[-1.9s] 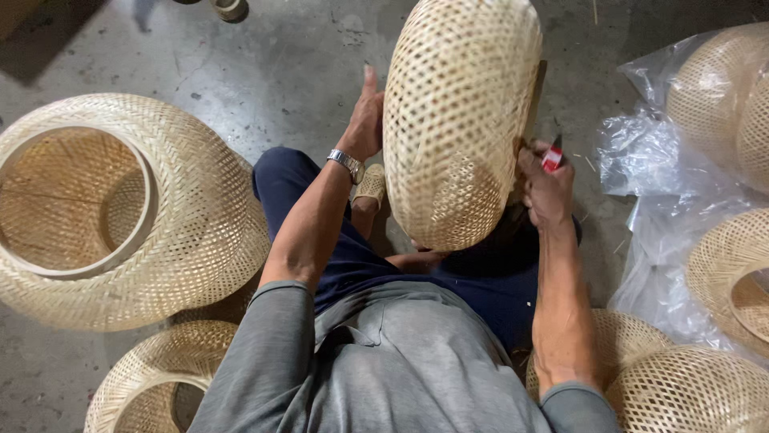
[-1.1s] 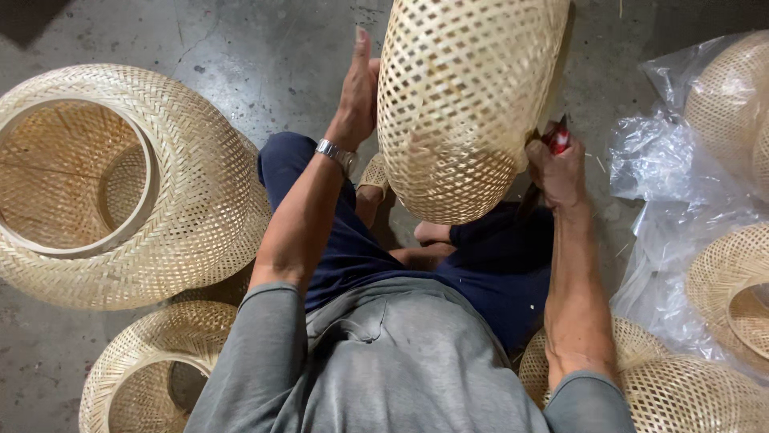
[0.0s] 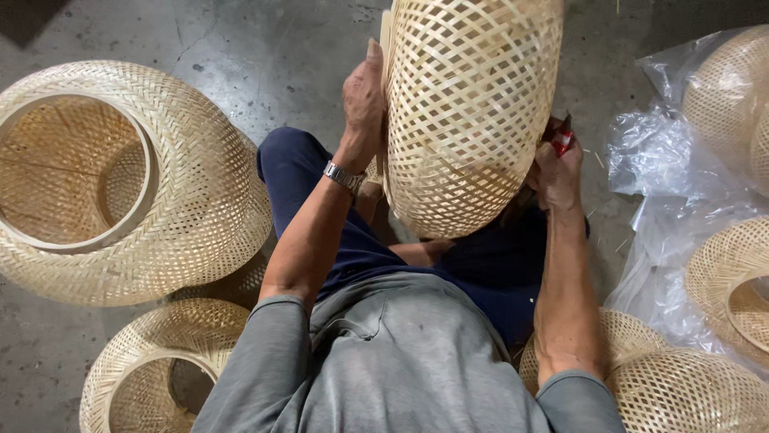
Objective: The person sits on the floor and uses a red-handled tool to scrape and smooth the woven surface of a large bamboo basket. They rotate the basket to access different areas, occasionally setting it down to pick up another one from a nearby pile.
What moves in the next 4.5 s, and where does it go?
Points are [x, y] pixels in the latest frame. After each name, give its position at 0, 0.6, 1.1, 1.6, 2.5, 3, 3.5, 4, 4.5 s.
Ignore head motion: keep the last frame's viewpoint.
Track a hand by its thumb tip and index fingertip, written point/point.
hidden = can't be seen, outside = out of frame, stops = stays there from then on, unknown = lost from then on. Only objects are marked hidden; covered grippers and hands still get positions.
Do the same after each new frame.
woven bamboo basket: [471, 108] [470, 120] [457, 121] [460, 126] [448, 126] [437, 127] [425, 122] [422, 116] [424, 115]
red-handled knife: [556, 149] [574, 155] [595, 162] [601, 159] [576, 168] [592, 179] [577, 170] [564, 182] [639, 179]
left hand: [372, 57]/[392, 83] [379, 68]/[398, 80] [374, 73]/[391, 87] [376, 78]/[394, 91] [399, 85]/[415, 90] [414, 87]/[420, 83] [417, 87]/[419, 80] [420, 88]/[418, 83] [399, 78]/[413, 79]
right hand: [544, 144]/[528, 122] [601, 138]/[597, 114] [507, 152]/[518, 83] [496, 146]/[483, 105] [499, 147]/[476, 114] [521, 143]/[537, 90] [487, 152]/[499, 88] [498, 153]/[477, 114] [581, 113]/[617, 61]

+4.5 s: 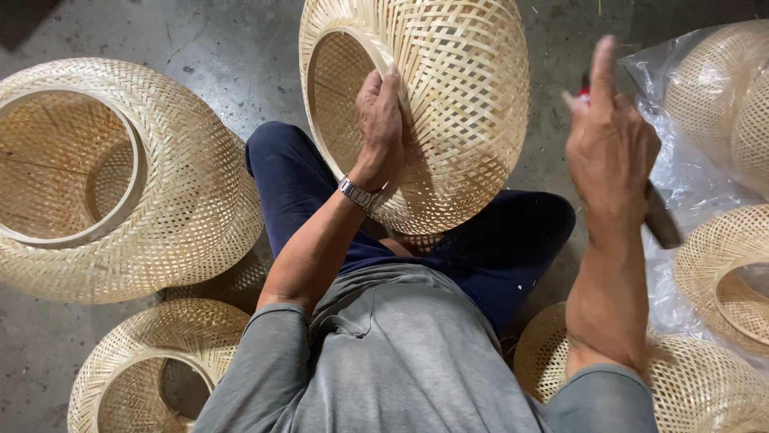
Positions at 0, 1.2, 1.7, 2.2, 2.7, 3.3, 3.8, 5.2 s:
woven bamboo basket: [416, 106] [431, 108] [439, 106] [431, 113] [457, 110] [468, 120] [455, 120] [468, 111]
red-handled knife: [625, 162] [563, 189] [528, 204] [557, 185] [582, 168] [583, 169] [568, 150] [561, 155]
left hand: [391, 69]/[404, 70] [408, 79]/[426, 78] [406, 80]/[427, 77] [403, 81]/[420, 78] [375, 73]/[398, 75] [373, 73]/[397, 69] [358, 82]/[382, 82] [378, 44]/[400, 71]
right hand: [568, 100]/[601, 48] [490, 155]/[474, 122] [459, 183]/[440, 155] [658, 102]/[675, 64] [589, 117]/[574, 115] [609, 104]/[573, 103] [575, 88]/[558, 103] [559, 106]/[547, 135]

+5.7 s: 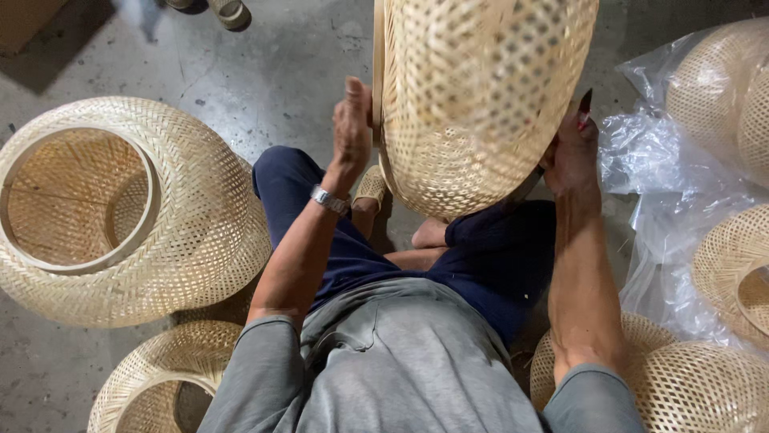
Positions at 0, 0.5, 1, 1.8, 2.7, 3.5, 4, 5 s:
woven bamboo basket: [481, 99] [446, 111] [449, 110] [449, 109] [449, 99] [459, 85] [462, 67] [410, 47]
red-handled knife: [567, 135] [538, 158] [530, 161] [538, 158] [538, 145] [536, 155] [528, 193] [472, 181]
left hand: [347, 86]/[364, 121] [351, 80]/[382, 86] [357, 93]/[379, 99] [345, 83]/[386, 110] [336, 82]/[370, 117] [367, 101]/[388, 101] [400, 104]/[381, 120] [442, 62]/[388, 46]
right hand: [574, 100]/[550, 123] [521, 142]/[515, 159] [552, 102]/[512, 118] [524, 129]/[521, 135] [519, 129]/[515, 128] [523, 124]/[517, 108] [545, 149]/[528, 144] [493, 130]/[457, 139]

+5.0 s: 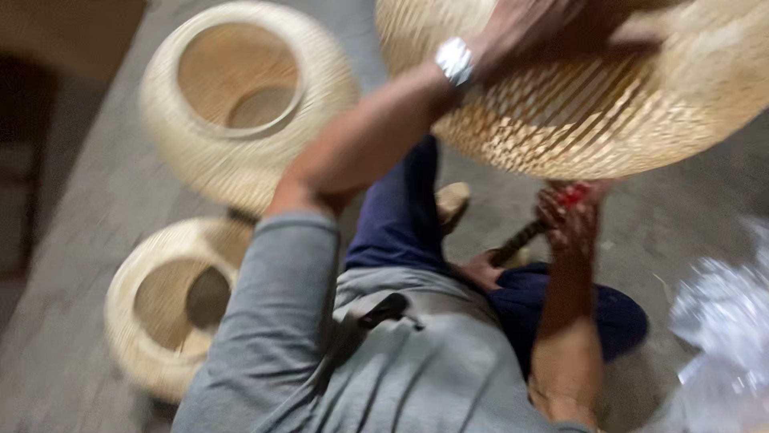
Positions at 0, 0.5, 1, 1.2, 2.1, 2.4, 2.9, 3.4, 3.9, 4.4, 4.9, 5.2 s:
woven bamboo basket: [577, 66] [478, 93] [260, 152] [30, 214] outside [48, 324] [38, 327] [22, 318] [29, 323] [23, 326] [373, 195] [373, 195]
red-handled knife: [550, 216] [544, 238] [530, 246] [531, 246] [512, 239] [509, 236] [512, 232] [507, 231] [504, 231] [503, 227] [455, 226] [433, 231]
right hand: [596, 179]/[554, 174] [580, 186]/[544, 190] [560, 196]/[531, 201] [562, 196]/[530, 201] [532, 187]/[504, 196] [530, 186]/[502, 195] [533, 183]/[506, 192] [529, 180]/[503, 189] [525, 179]/[499, 189] [518, 175]/[498, 188] [456, 180]/[454, 182] [433, 189]/[431, 200]

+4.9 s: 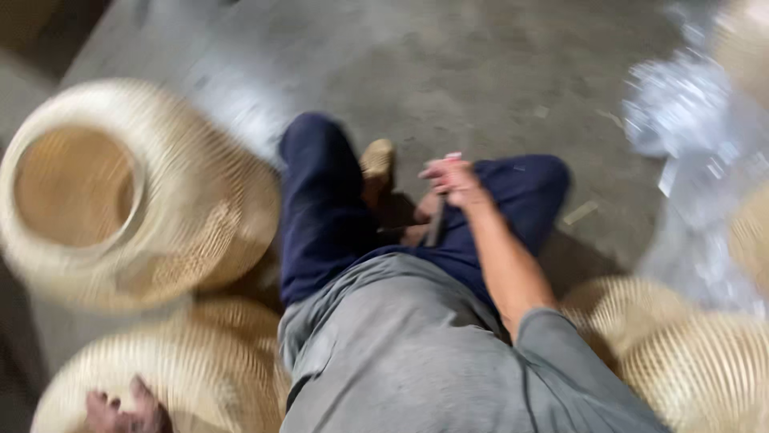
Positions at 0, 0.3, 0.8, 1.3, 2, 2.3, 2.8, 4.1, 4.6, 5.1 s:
woven bamboo basket: [697, 379] [697, 379] [697, 379] outside [744, 218] [643, 151] [607, 90] [511, 66] [501, 93] [538, 116]
red-handled knife: [441, 204] [421, 216] outside outside outside outside [632, 111] [715, 168] [660, 177] [686, 141]
left hand: [143, 364]/[96, 377] [242, 283]/[211, 270] [396, 193]/[389, 168] [476, 164]/[486, 135] [619, 254]/[640, 141] [572, 162]/[552, 82] [535, 142]/[537, 97] outside [497, 11]/[533, 25] [505, 45]/[524, 58]
right hand: [427, 158]/[426, 161] [406, 175]/[409, 187] outside outside outside outside [644, 74]/[660, 57] outside/[738, 103] [669, 139]/[661, 127] [645, 141]/[694, 75]

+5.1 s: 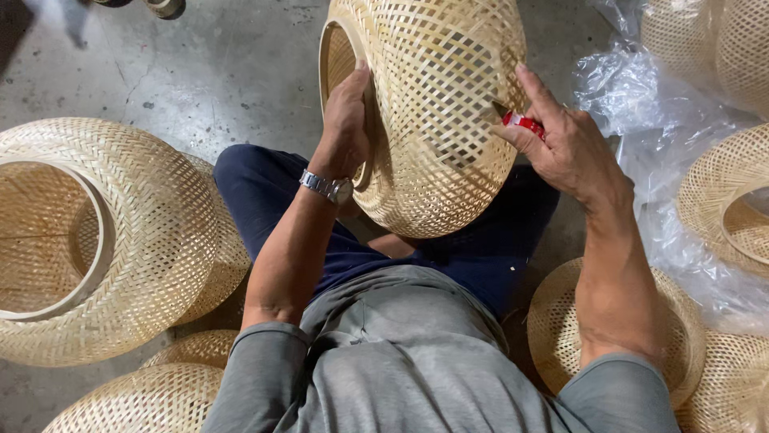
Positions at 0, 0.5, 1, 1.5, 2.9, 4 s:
woven bamboo basket: [424, 111] [424, 114] [418, 114] [412, 114] [398, 114] [397, 113]
red-handled knife: [535, 130] [533, 138] [526, 139] [519, 140] [550, 106] [511, 116]
left hand: [357, 68]/[381, 73] [346, 68]/[378, 72] [332, 70]/[364, 75] [328, 68]/[362, 70] [309, 86]/[337, 84] [312, 72]/[343, 70]
right hand: [502, 137]/[523, 69] [484, 143]/[488, 74] [550, 77]/[555, 41] [484, 145]/[500, 77] [521, 95]/[535, 51] [483, 114]/[498, 75]

